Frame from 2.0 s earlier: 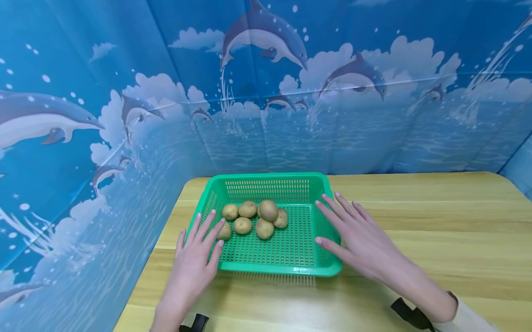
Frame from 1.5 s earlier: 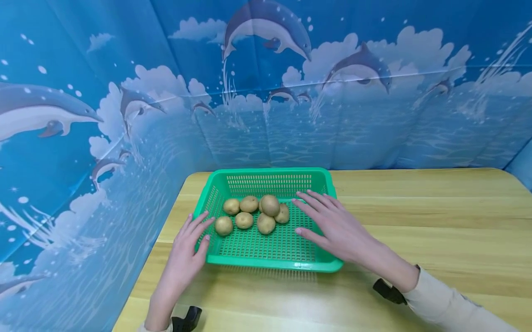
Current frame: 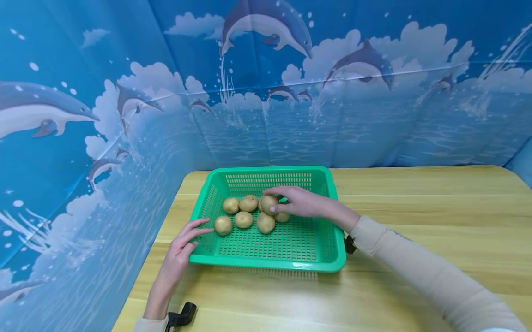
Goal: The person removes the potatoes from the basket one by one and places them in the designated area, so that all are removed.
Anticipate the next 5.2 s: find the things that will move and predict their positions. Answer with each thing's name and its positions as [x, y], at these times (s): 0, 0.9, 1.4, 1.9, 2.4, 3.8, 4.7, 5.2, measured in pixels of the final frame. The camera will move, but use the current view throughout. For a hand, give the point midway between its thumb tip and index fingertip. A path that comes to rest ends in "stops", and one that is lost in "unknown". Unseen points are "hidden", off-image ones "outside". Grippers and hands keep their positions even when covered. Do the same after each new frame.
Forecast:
brown potato: [269, 205] [272, 202] [272, 199] [275, 193] [292, 188] [343, 185] [362, 201] [362, 202]
right hand: [275, 203] [280, 203] [278, 199] [281, 194] [299, 188] [351, 185] [366, 199] [365, 201]

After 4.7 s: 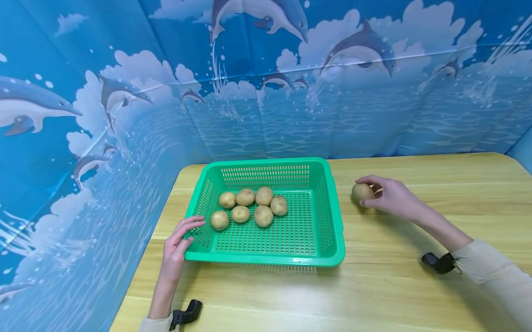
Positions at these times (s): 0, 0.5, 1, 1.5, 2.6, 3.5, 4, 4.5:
right hand: [367, 192] [366, 195] [362, 199] [368, 198] [365, 194] [339, 187] [318, 195] [299, 200]

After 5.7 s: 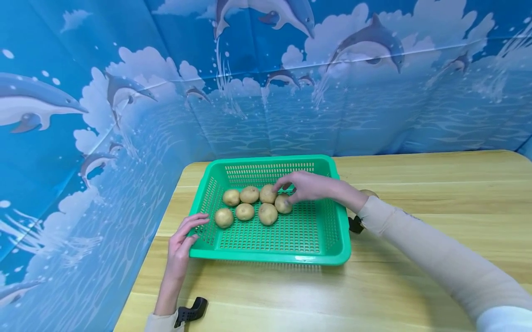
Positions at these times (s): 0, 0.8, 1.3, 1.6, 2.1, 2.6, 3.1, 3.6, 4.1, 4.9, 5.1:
brown potato: [283, 204] [285, 207] [286, 208] [286, 208] [282, 203] [279, 202] [277, 199] [281, 192] [288, 190] [307, 188] [314, 189]
right hand: [287, 199] [292, 207] [293, 208] [291, 207] [288, 204] [286, 202] [284, 198] [288, 192] [295, 192] [315, 190] [321, 191]

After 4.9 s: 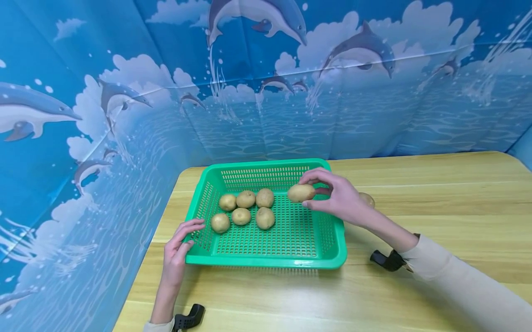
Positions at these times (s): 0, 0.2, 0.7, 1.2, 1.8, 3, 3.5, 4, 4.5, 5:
brown potato: [301, 193] [308, 194] [327, 197] [341, 198] [364, 197] [388, 203] [389, 205] [388, 202] stops
right hand: [309, 194] [315, 195] [335, 198] [350, 199] [371, 199] [396, 203] stops

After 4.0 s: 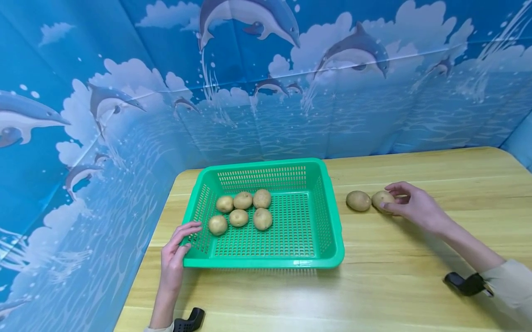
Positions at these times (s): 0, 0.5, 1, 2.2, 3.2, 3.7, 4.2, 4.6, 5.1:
right hand: [391, 197] [390, 199] [393, 199] [385, 193] [352, 192] [331, 193] [305, 197] [283, 184] [261, 178]

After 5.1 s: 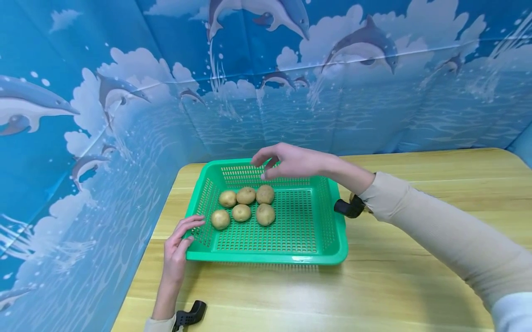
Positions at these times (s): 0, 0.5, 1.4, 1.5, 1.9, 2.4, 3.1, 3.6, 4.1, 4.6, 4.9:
brown potato: [265, 195] [265, 195] [265, 195] [265, 195] [266, 194] [266, 196] [267, 198] [264, 191] [258, 186] [255, 174] [257, 168]
right hand: [266, 171] [251, 173] [262, 185] [265, 186] [271, 193] [270, 196] [271, 198] [269, 191] [265, 187] [258, 176] [259, 171]

